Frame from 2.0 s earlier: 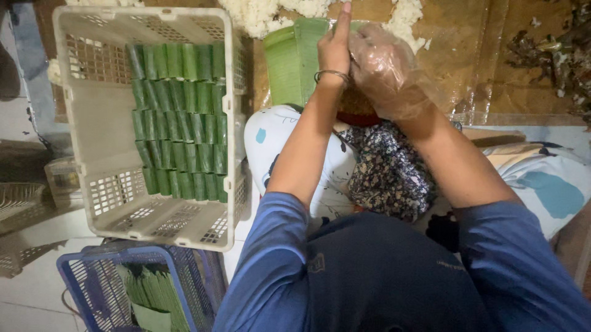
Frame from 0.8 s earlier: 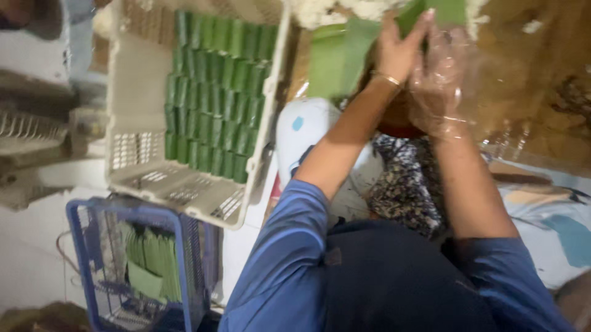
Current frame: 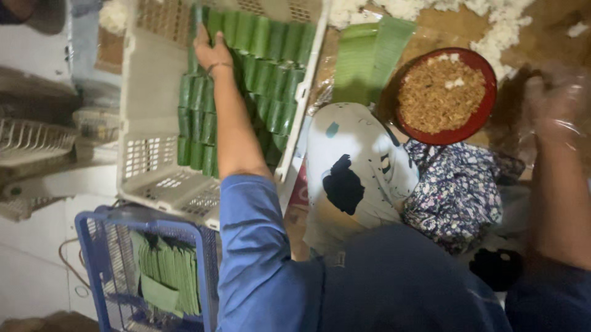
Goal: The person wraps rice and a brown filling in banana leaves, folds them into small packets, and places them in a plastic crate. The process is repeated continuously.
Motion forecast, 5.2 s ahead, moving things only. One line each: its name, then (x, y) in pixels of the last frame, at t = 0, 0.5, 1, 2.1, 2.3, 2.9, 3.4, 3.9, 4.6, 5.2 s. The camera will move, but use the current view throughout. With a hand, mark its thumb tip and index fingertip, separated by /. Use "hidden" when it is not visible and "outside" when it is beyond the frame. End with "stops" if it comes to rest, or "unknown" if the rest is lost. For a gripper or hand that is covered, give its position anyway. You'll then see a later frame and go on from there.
banana leaf rice packet: hidden hidden (352, 57) (447, 47) (450, 41) (436, 39) (430, 36) (443, 44) (478, 57) (447, 56)
lump of white rice: hidden hidden hidden (491, 46) (449, 52) (425, 40) (424, 41) (453, 53) (453, 66) (444, 58)
left hand: (217, 15)/(191, 2) outside (341, 29)/(344, 12) (440, 41)/(437, 22) (406, 23)/(454, 23) (386, 20)/(414, 12) (385, 23)/(416, 10) (409, 30)/(430, 30) (446, 23)/(461, 33) (417, 18)/(441, 31)
right hand: (529, 88)/(545, 64) (484, 46)/(484, 49) (506, 61)/(506, 59) (516, 39)/(534, 36) (457, 61)/(479, 40) (437, 96)/(442, 96) (437, 88)/(438, 91) (486, 59)/(483, 55) (448, 78)/(458, 51) (468, 76)/(470, 66)

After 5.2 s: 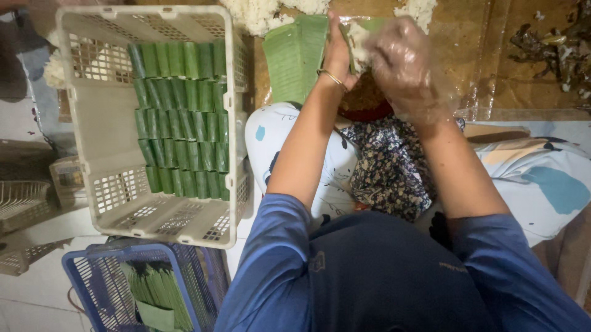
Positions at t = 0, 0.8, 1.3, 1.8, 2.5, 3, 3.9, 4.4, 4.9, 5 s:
banana leaf rice packet: (360, 41) (374, 39) (383, 38) (369, 39) (356, 6) (361, 7) (143, 61) (138, 62) stops
left hand: (330, 14)/(360, 19) (330, 16)/(351, 12) (351, 15)/(373, 27) (347, 11)/(353, 26) (357, 19)/(341, 3) (364, 6)/outside (152, 62)/(130, 54) (221, 11)/(205, 11) (265, 34)/(265, 36) (261, 34)/(263, 34)
right hand: (370, 56)/(368, 47) (420, 44)/(416, 45) (390, 45)/(382, 22) (356, 55)/(353, 47) (357, 30)/(359, 10) (362, 33)/(360, 8) (460, 58)/(468, 43) (405, 41)/(415, 17) (417, 41)/(423, 44) (416, 39)/(421, 41)

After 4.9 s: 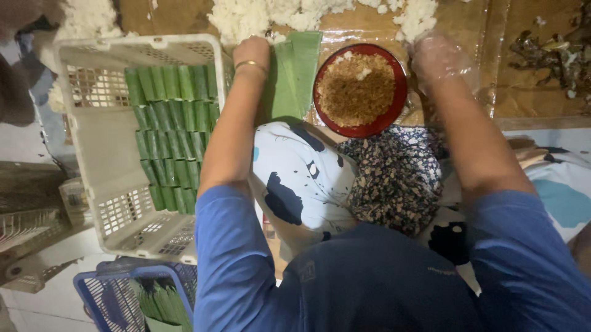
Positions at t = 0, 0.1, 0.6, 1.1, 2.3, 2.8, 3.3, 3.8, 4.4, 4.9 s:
banana leaf rice packet: (282, 78) (278, 76) (296, 30) (336, 46) (346, 45) (346, 39) (347, 40) (353, 50) (352, 53) (365, 42)
lump of white rice: hidden hidden hidden hidden (345, 44) (342, 39) (342, 41) (353, 46) (358, 61) (349, 51)
left hand: (260, 47)/(260, 48) (255, 48)/(258, 47) (275, 32)/(277, 19) (328, 44)/(330, 38) (296, 38)/(328, 28) (296, 40)/(330, 19) (298, 41)/(320, 31) (312, 41)/(334, 29) (325, 31)/(362, 24) (335, 27)/(351, 19)
right hand: (414, 47)/(421, 49) (413, 45)/(418, 46) (411, 35)/(407, 29) (415, 35)/(426, 35) (353, 70)/(354, 55) (359, 101)/(368, 93) (368, 83)/(369, 83) (354, 58)/(351, 49) (363, 63)/(363, 50) (349, 58)/(349, 33)

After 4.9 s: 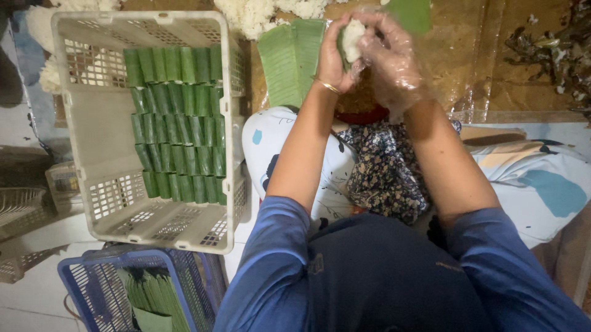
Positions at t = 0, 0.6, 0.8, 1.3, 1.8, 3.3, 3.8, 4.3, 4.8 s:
banana leaf rice packet: (369, 32) (352, 34) (353, 29) (351, 33) (347, 36) (111, 71) (115, 72) (119, 59) (119, 59)
left hand: (340, 18)/(355, 12) (344, 19)/(342, 42) (324, 17)/(334, 38) (324, 22)/(330, 25) (342, 19)/(322, 34) (124, 58)/(120, 60) (137, 75)/(112, 72) (152, 53)/(126, 69) outside
right hand: (355, 44)/(356, 19) (347, 56)/(344, 52) (360, 62)/(361, 71) (355, 52)/(347, 30) (356, 48)/(358, 46) (418, 31)/(427, 10) (430, 61)/(439, 52) (478, 57)/(485, 41) outside

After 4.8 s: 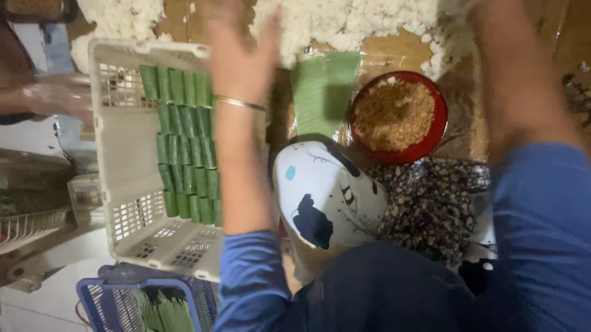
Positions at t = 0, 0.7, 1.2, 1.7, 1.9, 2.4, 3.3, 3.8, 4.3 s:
banana leaf rice packet: hidden hidden hidden hidden hidden hidden (332, 59) (339, 73) (327, 60)
left hand: (272, 24)/(233, 2) (331, 73)/(309, 61) (330, 90)/(308, 65) (323, 90)/(302, 73) (327, 90)/(317, 76) (334, 98)/(315, 81) (330, 51)/(315, 41) (337, 62)/(327, 36) (315, 32)/(308, 29)
right hand: (474, 17)/outside (437, 49)/(459, 19) (328, 28)/(320, 12) unknown

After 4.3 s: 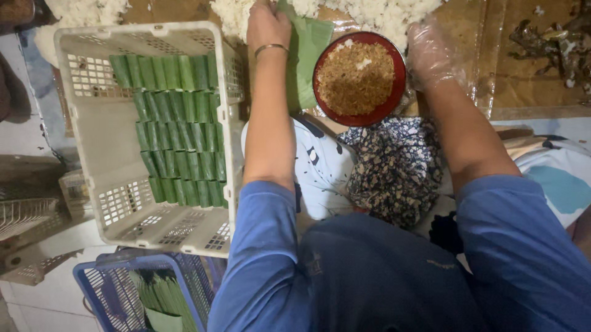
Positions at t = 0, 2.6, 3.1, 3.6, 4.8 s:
banana leaf rice packet: (294, 37) (369, 42) (369, 42) (379, 50) (363, 34)
lump of white rice: hidden (367, 37) (380, 32) (384, 47) (350, 38)
left hand: (278, 9)/(271, 7) (323, 29)/(340, 26) (348, 26)/(369, 25) (348, 25)/(374, 36) (323, 18)/(340, 27)
right hand: (415, 53)/(412, 30) (363, 97)/(370, 91) (381, 45)/(377, 33) (401, 40)/(394, 27) (391, 41)/(390, 29)

